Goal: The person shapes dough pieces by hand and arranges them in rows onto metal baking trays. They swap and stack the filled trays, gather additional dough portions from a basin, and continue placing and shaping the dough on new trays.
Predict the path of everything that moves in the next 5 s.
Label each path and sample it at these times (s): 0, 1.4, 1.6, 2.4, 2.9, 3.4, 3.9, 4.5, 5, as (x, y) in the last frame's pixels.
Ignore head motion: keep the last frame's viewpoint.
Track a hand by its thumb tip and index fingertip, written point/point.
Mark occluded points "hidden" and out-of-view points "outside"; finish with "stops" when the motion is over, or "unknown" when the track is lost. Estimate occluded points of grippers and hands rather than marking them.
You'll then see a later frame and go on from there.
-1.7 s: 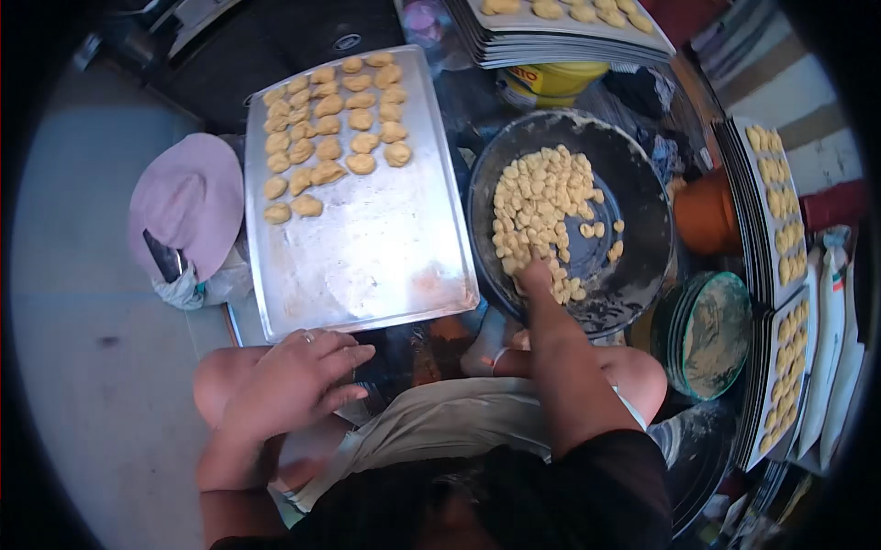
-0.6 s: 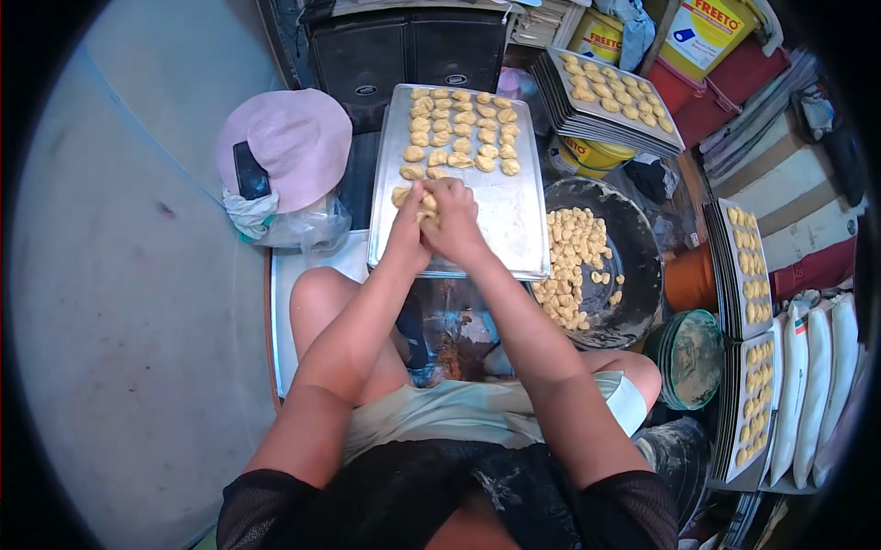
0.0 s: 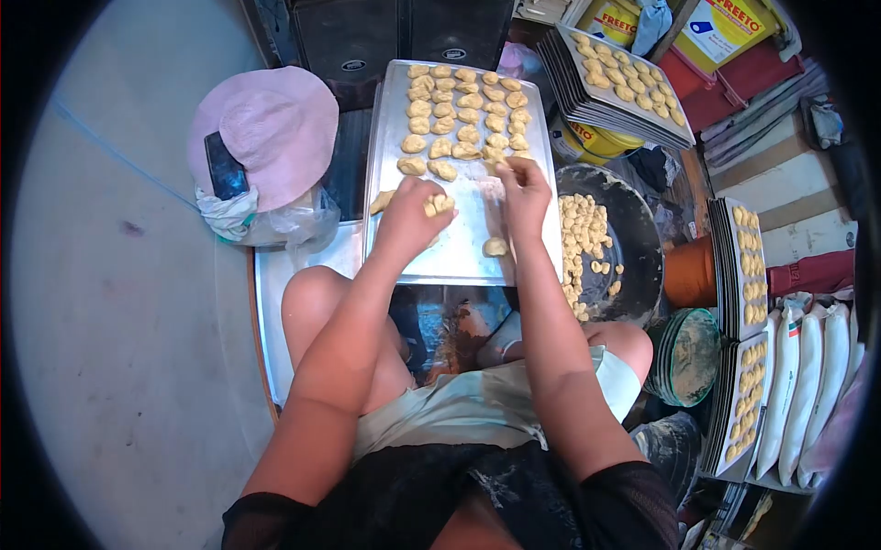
handful of dough pieces: (438, 206) (427, 214) (446, 225) (456, 241) hidden hidden hidden hidden hidden
left hand: (452, 214)/(438, 196) (411, 186)/(414, 176) (414, 201)/(420, 187) (461, 212)/(465, 202) (444, 236)/(446, 219) (491, 253)/(492, 250) (422, 215)/(425, 206) (423, 218)/(423, 204) (446, 225)/(454, 211)
right hand: (494, 170)/(500, 164) (437, 221)/(435, 196) (453, 206)/(458, 198) (495, 215)/(493, 200) (497, 247)/(488, 229) (526, 203)/(528, 196) (469, 175)/(467, 170) (469, 233)/(473, 220) (486, 239)/(491, 229)

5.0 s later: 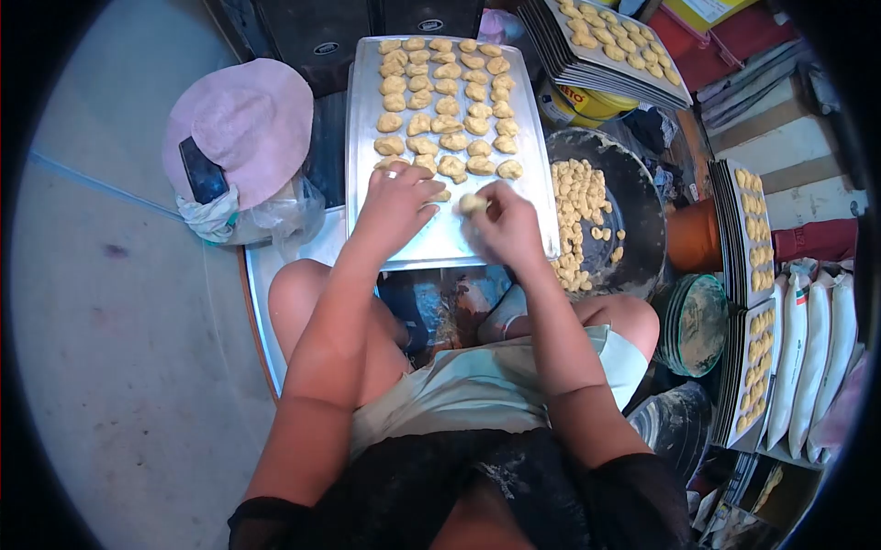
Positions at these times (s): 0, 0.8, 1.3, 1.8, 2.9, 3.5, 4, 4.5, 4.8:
handful of dough pieces: hidden hidden (556, 252) (562, 264) (407, 221) (412, 229) (411, 227) (421, 223) (424, 225)
left hand: (429, 205)/(435, 189) (464, 214)/(473, 194) (455, 216)/(461, 192) (435, 202)/(435, 181) (396, 188)/(409, 184) (406, 198)/(424, 196) (415, 213)/(413, 197) (422, 236)/(422, 212) (425, 235)/(424, 213)
right hand: (473, 216)/(478, 205) (501, 190)/(498, 185) (535, 254)/(565, 243) (556, 265)/(562, 259) (490, 177)/(490, 168) (436, 241)/(437, 216) (527, 201)/(524, 192) (530, 204)/(527, 188) (529, 207)/(524, 184)

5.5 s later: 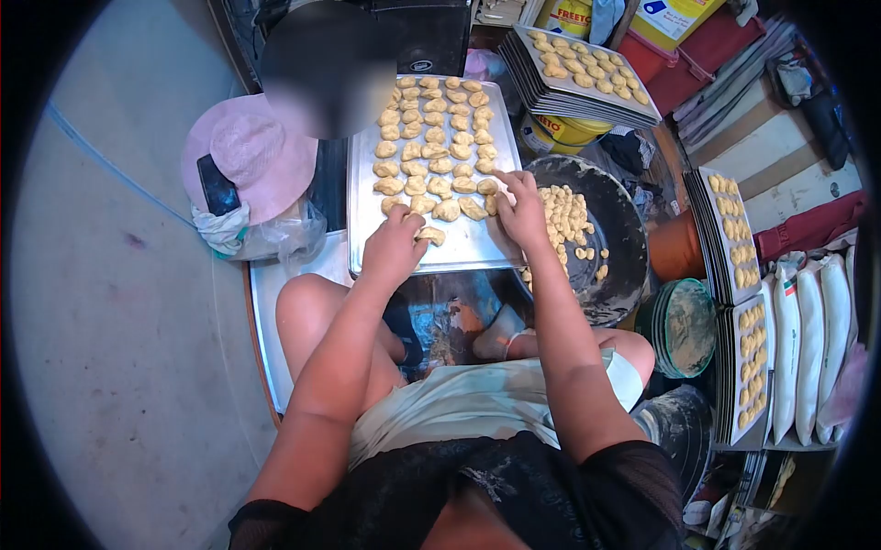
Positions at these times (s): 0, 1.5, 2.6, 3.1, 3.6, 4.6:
handful of dough pieces: (428, 236) (425, 235) (377, 245) (390, 244) (421, 235) (453, 260)
left hand: (425, 243)/(420, 227) (423, 246)/(419, 232) (363, 226)/(368, 214) (385, 219)/(388, 212) (421, 207)/(422, 202) (464, 231)/(457, 203)
right hand: (499, 194)/(492, 180) (476, 108)/(484, 92) (395, 243)/(400, 226) (406, 254)/(405, 231) (463, 234)/(469, 225) (486, 240)/(486, 218)

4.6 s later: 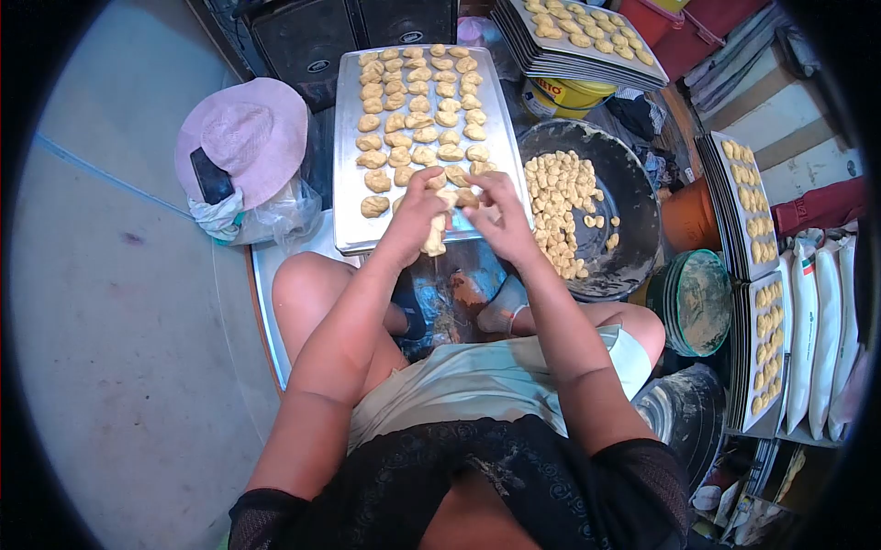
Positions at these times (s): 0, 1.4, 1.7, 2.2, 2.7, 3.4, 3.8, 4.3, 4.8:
metal baking tray: (270, 282) (270, 282) (270, 282) (281, 328) (264, 340) (154, 449) (169, 249) (411, 136) (372, 141)
left hand: (445, 200)/(439, 171) (315, 202)/(298, 171) (297, 355)/(288, 365) (305, 378)/(294, 389) (267, 393)/(268, 388) (162, 469)/(158, 460) (130, 404)/(116, 382) (354, 235)/(330, 218) (341, 226)/(327, 215)
right hand: (468, 208)/(467, 184) (567, 173)/(585, 143) (430, 240)/(415, 207) (417, 223)/(410, 205) (477, 202)/(474, 189) (442, 222)/(435, 212) (339, 202)/(350, 177) (517, 155)/(525, 144) (525, 114)/(542, 93)

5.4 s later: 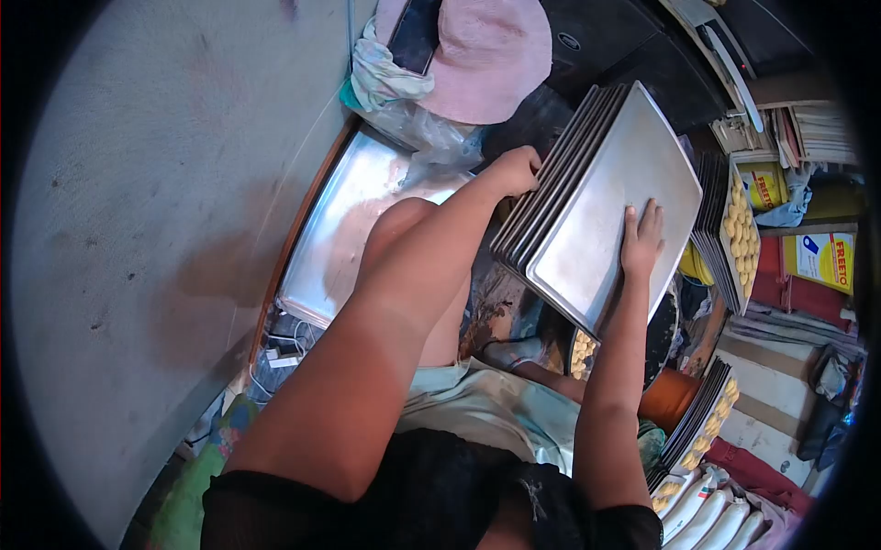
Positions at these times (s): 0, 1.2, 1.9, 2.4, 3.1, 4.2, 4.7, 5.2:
large heap of dough pieces: hidden hidden hidden hidden (609, 289) (690, 313) (636, 214) (627, 236)
left hand: (535, 188)/(537, 169) (581, 176)/(571, 164) (443, 313)/(451, 303) (685, 367)/(679, 357) (628, 299)/(613, 277) (695, 336)/(702, 321) (653, 196)/(661, 180) (644, 125)/(643, 114)
right hand: (629, 208)/(654, 201) (627, 209)/(652, 201) (620, 342)/(623, 339) (556, 373)/(559, 358) (606, 306)/(618, 300) (692, 340)/(710, 328) (638, 258)/(657, 215) (636, 193)/(643, 175)

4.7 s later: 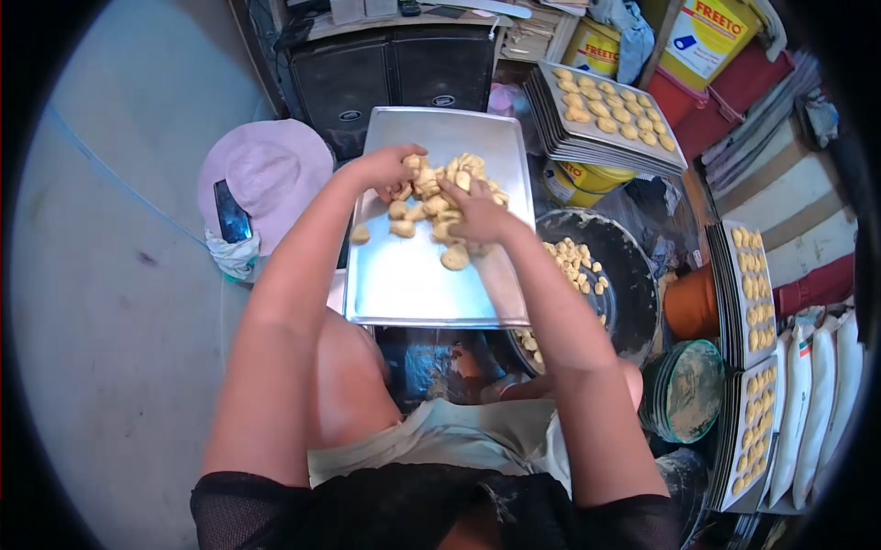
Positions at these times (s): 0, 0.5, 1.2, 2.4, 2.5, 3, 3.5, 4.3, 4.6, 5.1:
large heap of dough pieces: (440, 199) (457, 220) stops
left hand: (412, 180)/(422, 159) (356, 146)/(360, 137) (364, 361)/(360, 338) (402, 123)/(406, 108) (412, 123)/(418, 104) (440, 133)/(449, 122) (458, 147)/(461, 140) (444, 124)/(439, 116) (438, 121)/(437, 104) (398, 122)/(404, 104)
right hand: (454, 232)/(439, 186) (410, 189)/(409, 170) (408, 178)/(408, 165) (423, 134)/(425, 111) (437, 135)/(436, 114) (466, 131)/(470, 113) (480, 140)/(483, 129) (486, 126)/(493, 115) (469, 126)/(466, 106) (490, 161)/(496, 144)

